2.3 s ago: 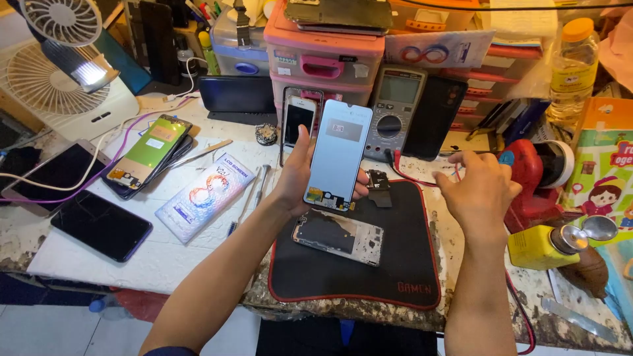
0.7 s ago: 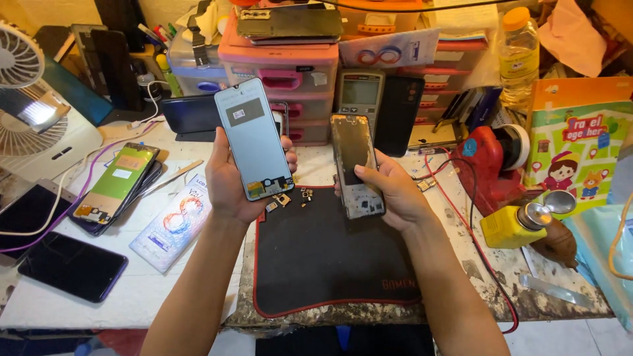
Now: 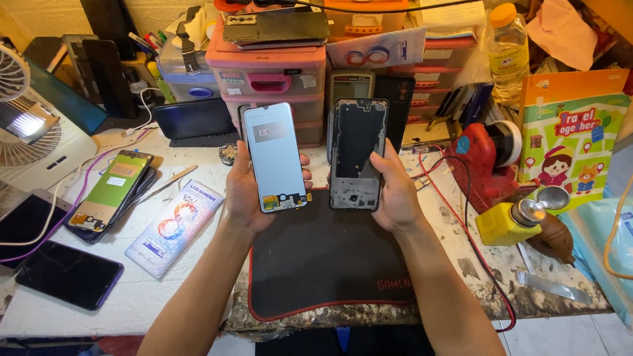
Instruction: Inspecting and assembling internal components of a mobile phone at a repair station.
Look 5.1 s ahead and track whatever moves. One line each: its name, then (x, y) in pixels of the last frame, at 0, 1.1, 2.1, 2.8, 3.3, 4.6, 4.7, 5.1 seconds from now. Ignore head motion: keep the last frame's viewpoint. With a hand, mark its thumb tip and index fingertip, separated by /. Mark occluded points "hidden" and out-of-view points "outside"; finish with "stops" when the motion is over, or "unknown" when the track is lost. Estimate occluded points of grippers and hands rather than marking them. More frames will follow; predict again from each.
replacement LCD screen panel: (275, 157) (295, 169) (290, 166) (292, 167) (293, 166) (301, 166) stops
worn gray phone midframe: (358, 154) (351, 162) (344, 159) (333, 164) (325, 167) (317, 175) stops
left hand: (238, 140)/(296, 140) (253, 147)/(314, 157) (297, 160)/(303, 153) (300, 159)/(305, 159) (293, 164)/(299, 163) (303, 168)/(309, 169) stops
right hand: (370, 157)/(364, 126) (351, 158)/(339, 154) (370, 147)/(335, 143) (346, 155)/(325, 149) (343, 160)/(324, 154) (320, 177)/(322, 155) stops

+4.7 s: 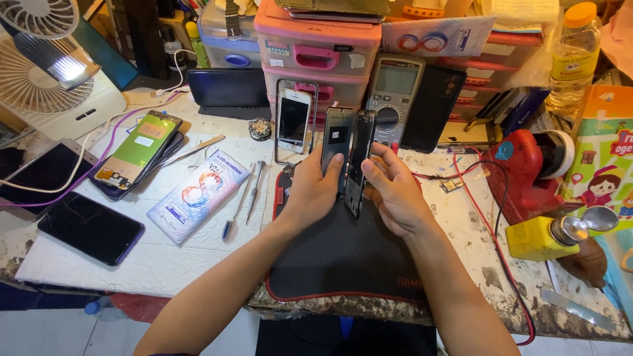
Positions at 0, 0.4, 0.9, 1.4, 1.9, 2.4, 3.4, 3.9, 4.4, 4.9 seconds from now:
replacement LCD screen panel: (336, 150) (337, 152) (340, 159) (343, 163) (342, 167) (341, 166) (341, 160) (348, 167) (342, 163) (354, 146)
worn gray phone midframe: (359, 162) (355, 164) (350, 165) (347, 167) (345, 168) (344, 167) (346, 162) (351, 168) (348, 167) hidden
left hand: (339, 153)/(345, 154) (341, 152)/(345, 150) (331, 148)/(344, 142) (334, 153)/(341, 130) (339, 157)/(342, 127) (334, 155)/(339, 125) (340, 157)/(335, 120) (343, 157)/(331, 127) (336, 152)/(318, 124) (325, 147)/(331, 128)
right hand: (359, 164)/(361, 141) (357, 167)/(361, 144) (348, 169)/(361, 147) (342, 169)/(356, 147) (336, 176)/(352, 156) (335, 177)/(353, 165) (344, 176)/(350, 160) (351, 169)/(352, 154) (341, 183)/(340, 160) (366, 167)/(360, 144)

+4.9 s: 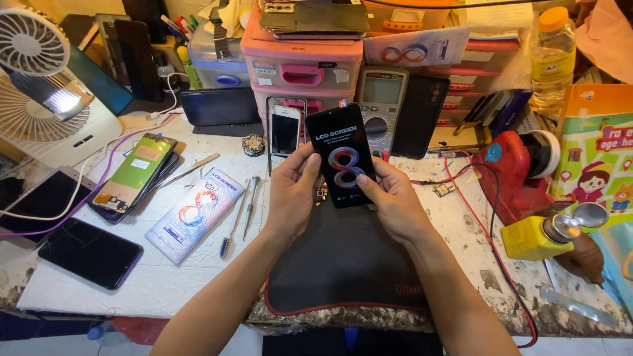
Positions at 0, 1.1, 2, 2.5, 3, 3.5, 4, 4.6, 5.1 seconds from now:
replacement LCD screen panel: (343, 156) (342, 156) (344, 162) (333, 168) (334, 169) (333, 169) (333, 167) (346, 172) (342, 174)
left hand: (316, 159)/(320, 140) (313, 158)/(325, 148) (331, 161)/(337, 149) (324, 159)/(338, 154) (323, 162)/(335, 160) (323, 161)/(336, 160) (322, 161)/(336, 158) (334, 164)/(329, 191) (332, 166)/(327, 189)
right hand: (356, 177)/(349, 154) (356, 180)/(349, 153) (357, 180)/(346, 161) (342, 191)/(337, 170) (339, 187)/(338, 168) (337, 187)/(337, 171) (342, 186)/(341, 168) (359, 175)/(350, 169) (361, 172)/(348, 176)

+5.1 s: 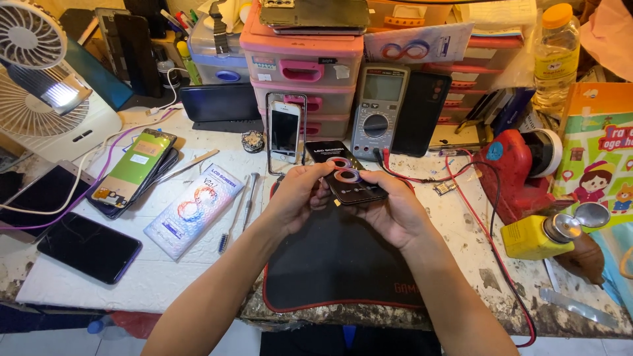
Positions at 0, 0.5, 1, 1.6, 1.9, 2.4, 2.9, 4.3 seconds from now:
left hand: (333, 164)/(328, 187) (335, 163)/(330, 185) (329, 155)/(337, 174) (338, 174)/(339, 177) (341, 180)/(345, 175) (346, 185)/(351, 170) (323, 161)/(331, 170) (338, 167)/(342, 179)
right hand: (362, 171)/(349, 175) (363, 173)/(350, 171) (360, 175)/(347, 169) (366, 168)/(354, 165) (367, 169)/(355, 168) (368, 169)/(356, 169) (369, 168)/(348, 178) (328, 203)/(327, 197)

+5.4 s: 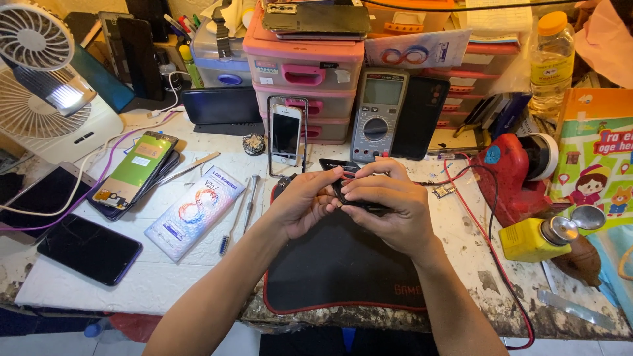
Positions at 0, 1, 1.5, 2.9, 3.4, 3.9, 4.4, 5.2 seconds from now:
replacement LCD screen panel: (348, 178) (344, 167) (343, 179) (324, 186) (327, 184) (326, 183) (332, 183) (326, 180)
worn gray phone midframe: hidden hidden hidden (349, 179) (354, 176) (359, 176) (361, 181) (349, 165)
left hand: (338, 169)/(341, 183) (332, 171)/(341, 159) (346, 181)/(339, 166) (312, 176)/(335, 169) (317, 175)/(339, 168) (322, 167)/(345, 165) (319, 157)/(347, 175) (331, 174)/(332, 147)
right hand: (343, 207)/(346, 198) (385, 167)/(369, 152) (357, 185)/(344, 172) (354, 191)/(348, 168) (365, 176)/(349, 171) (378, 173)/(361, 179) (374, 166)/(364, 175) (346, 212)/(362, 145)

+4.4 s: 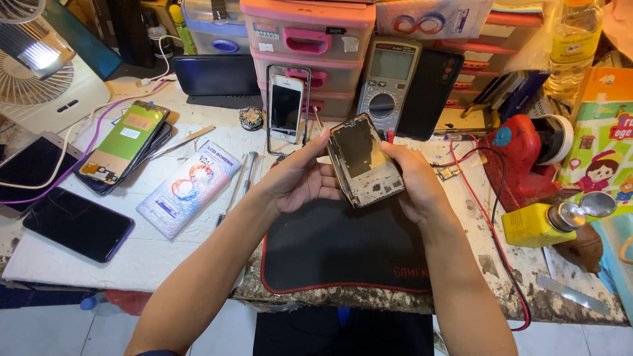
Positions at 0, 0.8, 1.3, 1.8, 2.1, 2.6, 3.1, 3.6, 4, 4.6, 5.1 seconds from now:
replacement LCD screen panel: (335, 160) (329, 157) (329, 157) (330, 158) (321, 154) (316, 157) (315, 157) (318, 157) stops
worn gray phone midframe: (365, 159) (354, 141) (353, 141) (352, 143) (357, 142) stops
left hand: (323, 132)/(351, 152) (336, 150)/(336, 121) (335, 148)/(334, 120) (334, 150)/(336, 122) (317, 144)/(333, 128) (301, 148)/(327, 135) (298, 146)/(327, 135) (301, 148)/(328, 133) (314, 149)/(333, 132) stops
right hand: (380, 144)/(369, 152) (350, 191)/(370, 120) (351, 192)/(371, 114) (352, 196)/(372, 119) (364, 182)/(377, 117) (370, 174)/(376, 117) (380, 164)/(376, 121) (388, 160)/(381, 121) (379, 163)/(378, 126) (369, 177)/(372, 123) (371, 176)/(374, 122)

